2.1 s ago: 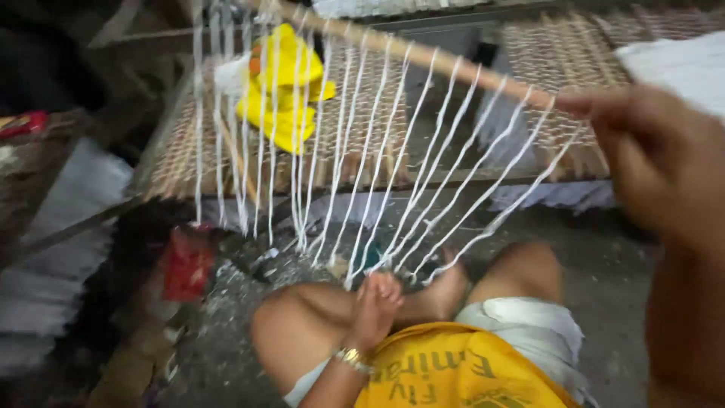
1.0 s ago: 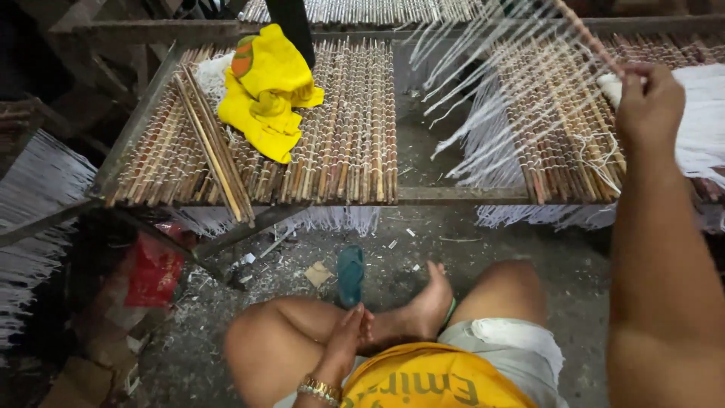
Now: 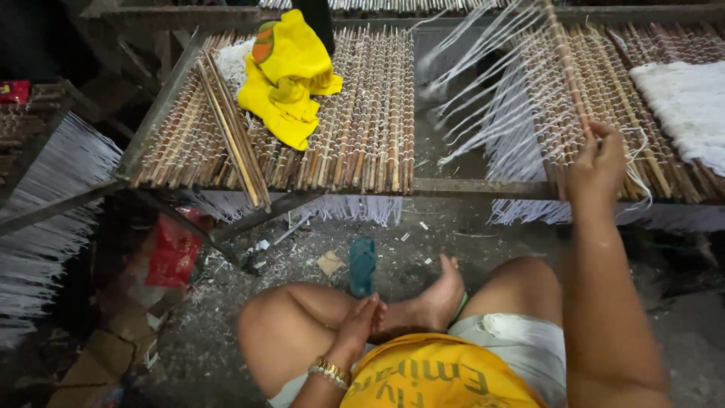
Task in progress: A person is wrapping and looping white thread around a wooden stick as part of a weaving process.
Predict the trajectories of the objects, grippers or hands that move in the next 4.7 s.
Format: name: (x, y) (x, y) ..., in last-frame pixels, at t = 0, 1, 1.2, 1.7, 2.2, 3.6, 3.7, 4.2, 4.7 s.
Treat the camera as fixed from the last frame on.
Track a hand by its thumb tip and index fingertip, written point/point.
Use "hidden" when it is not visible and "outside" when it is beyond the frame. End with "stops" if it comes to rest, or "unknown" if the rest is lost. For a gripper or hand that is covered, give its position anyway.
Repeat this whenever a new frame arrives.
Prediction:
wooden stick with hanging white threads: (565, 59) (446, 99) (444, 95) (418, 96) (411, 105) (419, 170) stops
long wooden stick: hidden hidden hidden hidden hidden (594, 218) (642, 266) (652, 333) (646, 317)
left hand: (374, 297)/(384, 310) (375, 298)/(386, 310) (376, 298)/(385, 311) (377, 300)/(386, 310) (304, 233)/(312, 245) (480, 291)/(483, 283) (472, 301)/(476, 289) (460, 304)/(448, 273) (478, 305)/(480, 288)
right hand: (591, 141)/(590, 127) (473, 169)/(473, 150) (474, 169)/(475, 150) (428, 168)/(431, 153) (414, 171)/(417, 160) (532, 252)/(522, 244) (554, 282)/(548, 280) (526, 323)/(523, 320) (536, 305)/(529, 304)

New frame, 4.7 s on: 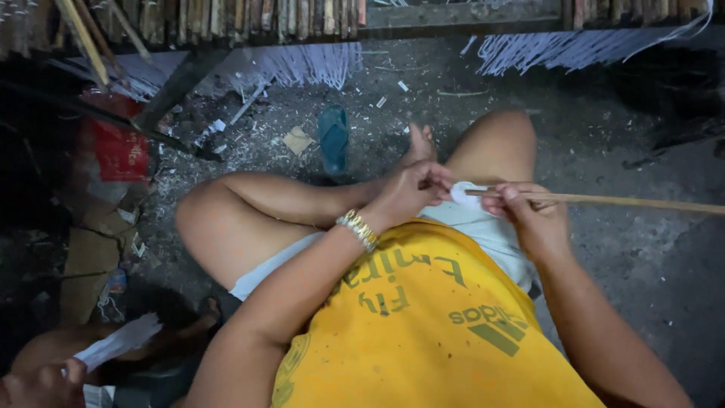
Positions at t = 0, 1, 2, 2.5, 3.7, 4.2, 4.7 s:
long wooden stick: (634, 203) (617, 199) (545, 236) (557, 222) (328, 152) (300, 167) (284, 168)
bundle of white threads: (462, 194) (507, 201) (373, 195) (404, 173) (350, 186) (358, 192) (334, 205)
left hand: (445, 194)/(450, 175) (442, 215)/(448, 229) (354, 179)/(352, 162) (319, 188)/(313, 171) (259, 162)/(273, 148) (350, 193)/(355, 182) (321, 192)/(329, 176)
right hand: (510, 193)/(502, 192) (587, 174)/(568, 169) (463, 206)/(458, 188) (518, 184)/(507, 151) (429, 192)/(424, 164) (382, 165)/(368, 143) (368, 178)/(358, 159)

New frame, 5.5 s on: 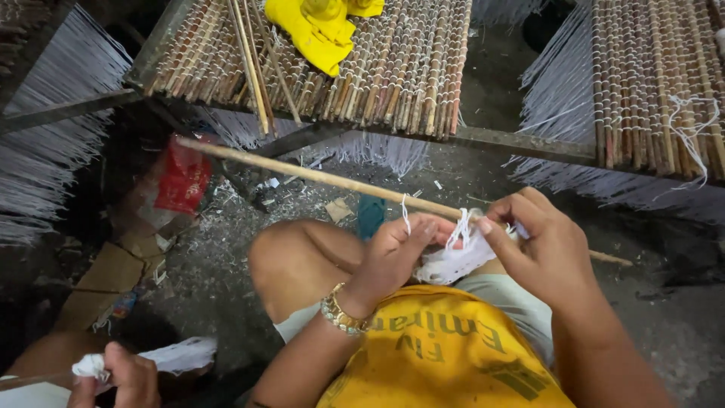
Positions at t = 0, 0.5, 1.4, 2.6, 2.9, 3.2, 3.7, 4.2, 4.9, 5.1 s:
long wooden stick: (413, 202) (420, 205) (428, 210) (457, 204) (452, 200) (442, 199) (441, 191) (478, 188) (488, 184) (491, 183)
bundle of white threads: (462, 255) (465, 255) (476, 251) (488, 245) (480, 252) (476, 253) (481, 252) (482, 239) (531, 228) (573, 255)
left hand: (436, 231)/(453, 231) (422, 220)/(425, 220) (459, 250)/(463, 236) (398, 212)/(406, 205) (410, 212)/(404, 202) (423, 220)/(413, 208) (404, 196)/(423, 207) (314, 165)/(324, 171) (332, 161)/(348, 177) (333, 188)/(351, 202)
right hand: (485, 225)/(495, 226) (477, 224)/(505, 239) (494, 216)/(509, 229) (504, 214)/(534, 222) (509, 215)/(523, 211) (505, 216)/(517, 215) (505, 211)/(517, 210) (532, 211)/(547, 206) unknown

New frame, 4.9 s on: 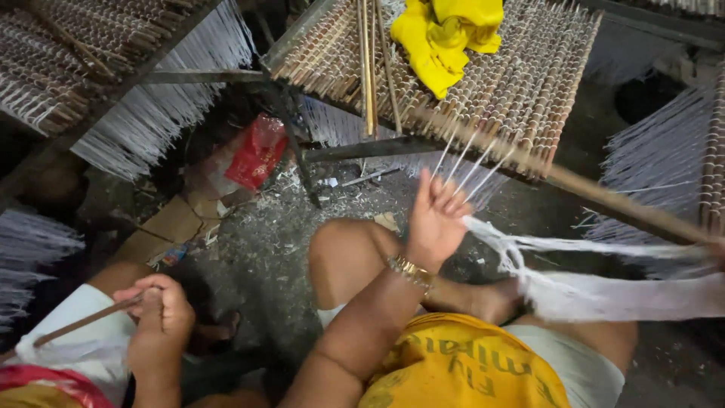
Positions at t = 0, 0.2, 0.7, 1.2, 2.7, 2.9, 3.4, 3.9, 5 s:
long wooden stick: (578, 238) (582, 237) (593, 237) (565, 231) (609, 228) (636, 261) (643, 216) (615, 227) (552, 212)
bundle of white threads: (617, 295) (652, 337) (616, 292) (589, 304) (598, 308) (607, 312) (637, 311) (618, 312) (564, 300)
left hand: (420, 176)/(432, 194) (406, 201)/(420, 219) (585, 271)/(592, 255) (561, 246)/(566, 237) (487, 250)/(483, 281) (459, 258)/(452, 284) (503, 321)/(495, 312) (559, 230)/(562, 217) (512, 198)/(513, 221)

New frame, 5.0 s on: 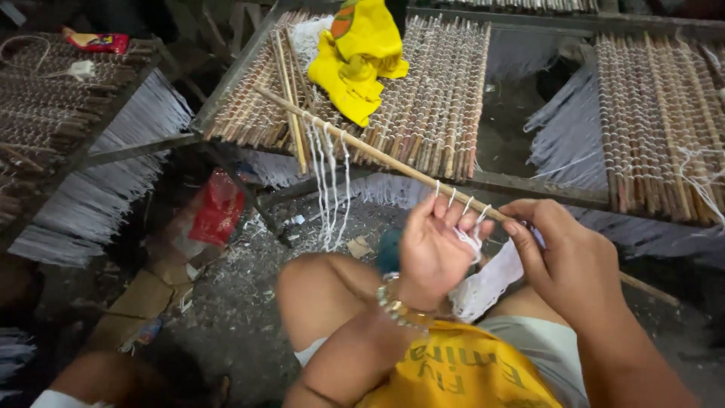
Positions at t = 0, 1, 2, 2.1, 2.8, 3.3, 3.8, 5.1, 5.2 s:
long wooden stick: (464, 201) (484, 191) (559, 185) (563, 185) (540, 199) (534, 203) (536, 206) (534, 206) (530, 206)
bundle of white threads: (493, 278) (506, 276) (588, 267) (593, 267) (569, 282) (566, 288) (564, 289) (554, 288) (553, 292)
left hand: (429, 196)/(433, 217) (381, 181)/(390, 196) (384, 168)/(387, 132) (387, 170)/(395, 134) (406, 178)/(413, 141) (417, 183)/(429, 148) (440, 196)/(460, 162) (480, 222)/(501, 181) (484, 221)/(498, 180)
right hand: (513, 230)/(512, 210) (552, 223)/(556, 209) unknown

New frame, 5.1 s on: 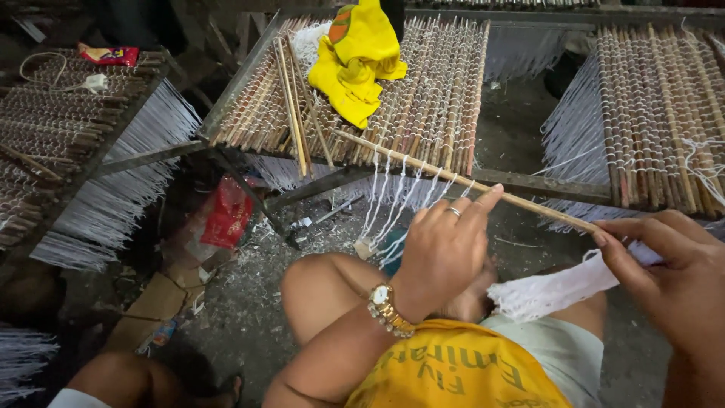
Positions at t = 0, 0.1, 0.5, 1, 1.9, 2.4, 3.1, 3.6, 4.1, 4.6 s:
long wooden stick: (532, 206) (528, 206) (508, 222) (466, 223) (430, 213) (435, 208) (445, 209) (431, 191) (495, 184) (509, 139)
bundle of white threads: (555, 289) (554, 293) (540, 276) (518, 274) (520, 273) (508, 270) (509, 274) (498, 263) (523, 249) (565, 233)
left hand: (477, 224)/(495, 183) (480, 223)/(492, 182) (522, 239)/(531, 234) (514, 266)/(514, 258) (518, 259)/(520, 251) (494, 242)/(504, 250) (463, 233)/(456, 225) (405, 197)/(413, 212) (388, 189)/(402, 213) (475, 241)/(475, 230)
right hand: (606, 240)/(610, 224) (602, 240)/(608, 221) (572, 259)/(568, 230) (555, 256)/(555, 230) (550, 257)/(547, 239) (557, 257)/(550, 235) (570, 255)/(551, 239) (544, 249)/(542, 232) (592, 216)/(591, 208) (647, 185)/(638, 166)

